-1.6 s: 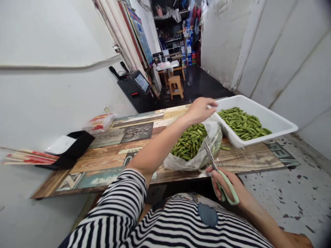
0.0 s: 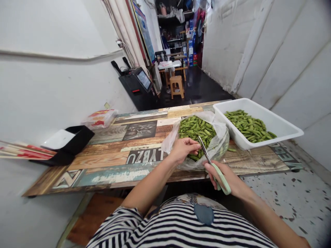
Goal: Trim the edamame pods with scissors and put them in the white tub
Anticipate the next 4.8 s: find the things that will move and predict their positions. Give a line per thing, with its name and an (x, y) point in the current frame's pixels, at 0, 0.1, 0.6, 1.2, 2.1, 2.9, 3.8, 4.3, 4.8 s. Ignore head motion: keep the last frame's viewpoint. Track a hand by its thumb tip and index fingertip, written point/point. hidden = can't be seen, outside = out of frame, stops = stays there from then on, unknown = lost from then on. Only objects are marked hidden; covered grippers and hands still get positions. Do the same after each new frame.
scissors with pale green handles: (210, 163) (210, 162) (212, 163) (211, 161) (211, 162) (209, 162) (218, 167) (223, 170) (215, 165)
handful of edamame pods: (200, 147) (197, 146) (190, 143) (196, 142) (196, 144) (195, 148) (188, 144) (190, 143) (193, 141)
left hand: (202, 146)/(197, 145) (198, 143)/(194, 143) (192, 144)/(192, 145) (196, 140)/(191, 147) (199, 141)/(192, 142) (197, 145)/(191, 145) (193, 143)/(192, 142) (205, 148)/(200, 148) (199, 141)/(192, 144)
right hand: (203, 164)/(205, 172) (203, 164)/(209, 174) (207, 165)/(205, 169) (208, 161)/(210, 177) (206, 164)/(207, 176) (202, 166)/(206, 172) (213, 170)/(210, 172) (215, 172)/(212, 172) (212, 168)/(207, 169)

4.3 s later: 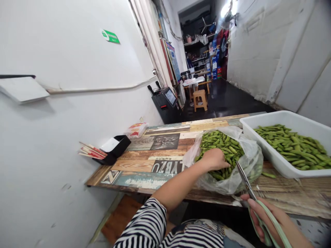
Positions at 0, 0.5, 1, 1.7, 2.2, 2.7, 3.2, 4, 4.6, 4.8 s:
scissors with pale green handles: (254, 200) (243, 191) (238, 189) (237, 187) (249, 188) (251, 192) (241, 188) (241, 186) (239, 186) (238, 186)
handful of edamame pods: (212, 160) (215, 159) (214, 164) (215, 162) (211, 157) (213, 158) (216, 158) (215, 161) (223, 167) (221, 166)
left hand: (230, 167)/(223, 167) (222, 159)/(214, 162) (223, 169)/(219, 172) (228, 163)/(217, 162) (216, 150)/(215, 154) (236, 161)/(228, 165) (221, 155)/(218, 158) (226, 160)/(220, 162) (230, 161)/(220, 165) (229, 161)/(220, 166)
right hand: (243, 201)/(240, 200) (238, 194)/(232, 195) (232, 192)/(230, 196) (232, 189)/(231, 203) (242, 188)/(239, 196) (244, 191)/(243, 201) (235, 191)/(230, 190) (234, 187)/(229, 188) (234, 187)/(226, 191) (231, 189)/(233, 200)

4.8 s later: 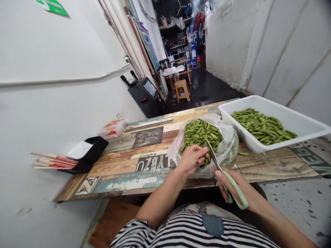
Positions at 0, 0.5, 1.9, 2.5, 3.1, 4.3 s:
scissors with pale green handles: (220, 169) (227, 170) (226, 168) (221, 170) (221, 171) (223, 167)
handful of edamame pods: (204, 154) (191, 148) (199, 147) (201, 150) (201, 152) (199, 139)
left hand: (211, 148)/(203, 153) (196, 144)/(196, 143) (205, 145)/(201, 149) (209, 152)/(205, 155) (210, 149)/(203, 151) (204, 140)/(201, 143)
right hand: (214, 173)/(216, 182) (220, 172)/(217, 173) (220, 171)/(215, 172) (213, 174)/(216, 181) (213, 174)/(211, 178) (217, 169)/(215, 175)

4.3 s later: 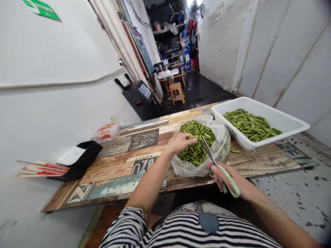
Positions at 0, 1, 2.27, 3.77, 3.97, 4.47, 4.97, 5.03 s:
scissors with pale green handles: (216, 164) (213, 164) (232, 173) (222, 150) (230, 169) (214, 161) stops
plastic bag of edamame pods: (198, 144) (198, 144) (198, 144) (196, 150) (194, 149) stops
handful of edamame pods: (193, 138) (197, 148) hidden hidden hidden hidden hidden hidden
handful of edamame pods: hidden hidden hidden hidden hidden (192, 138) (201, 146) (201, 146)
left hand: (198, 139)/(195, 142) (202, 143)/(195, 145) (232, 106)/(231, 108) (177, 144)/(175, 137) (178, 140)/(176, 135) (192, 139)/(193, 140) (201, 147)/(202, 148) (201, 147)/(202, 149)
right hand: (210, 166)/(208, 172) (209, 166)/(211, 177) (227, 175)/(222, 179) (215, 155)/(218, 151) (221, 170)/(224, 162) (211, 164)/(209, 165) (207, 164)/(208, 168) (207, 165)/(209, 170)

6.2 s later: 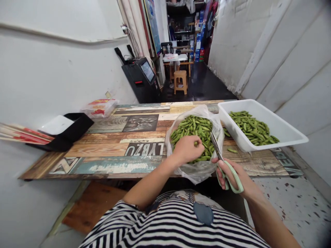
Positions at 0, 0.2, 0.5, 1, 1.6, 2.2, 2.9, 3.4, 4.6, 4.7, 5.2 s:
scissors with pale green handles: (221, 158) (221, 161) (219, 164) (215, 163) (214, 160) (220, 159) (217, 163) (214, 161) (218, 163) (217, 162) (215, 159)
handful of edamame pods: (197, 143) (196, 143) (196, 143) (195, 140) (194, 141) (194, 140) (191, 137) (194, 143) (193, 132) (193, 131) (192, 137)
left hand: (200, 145)/(200, 146) (205, 155)/(202, 155) (203, 147)/(199, 145) (204, 143)/(200, 143) (204, 139)/(200, 141) (198, 142)/(198, 139) (203, 137)/(197, 138) (208, 148)/(202, 150) unknown
right hand: (216, 161)/(211, 162) (216, 163)/(211, 163) (213, 168)/(209, 167) (209, 166)/(206, 168) (212, 160)/(208, 171) (215, 161)/(211, 163) (213, 165)/(208, 166) (208, 165)/(207, 171) (214, 164)/(210, 167) (214, 164)/(210, 168) (210, 161)/(209, 170)

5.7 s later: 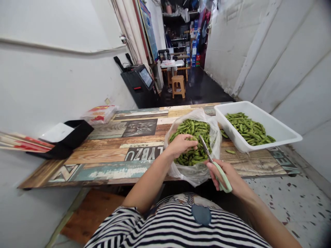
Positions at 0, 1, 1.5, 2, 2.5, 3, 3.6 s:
handful of edamame pods: (192, 141) (186, 129) (190, 132) (192, 139) (190, 138) (180, 138) hidden
left hand: (200, 143)/(197, 143) (190, 129)/(189, 130) (198, 133)/(195, 138) (203, 143)/(196, 148) (200, 136)/(194, 139) (185, 131)/(182, 132) (192, 145)/(192, 145)

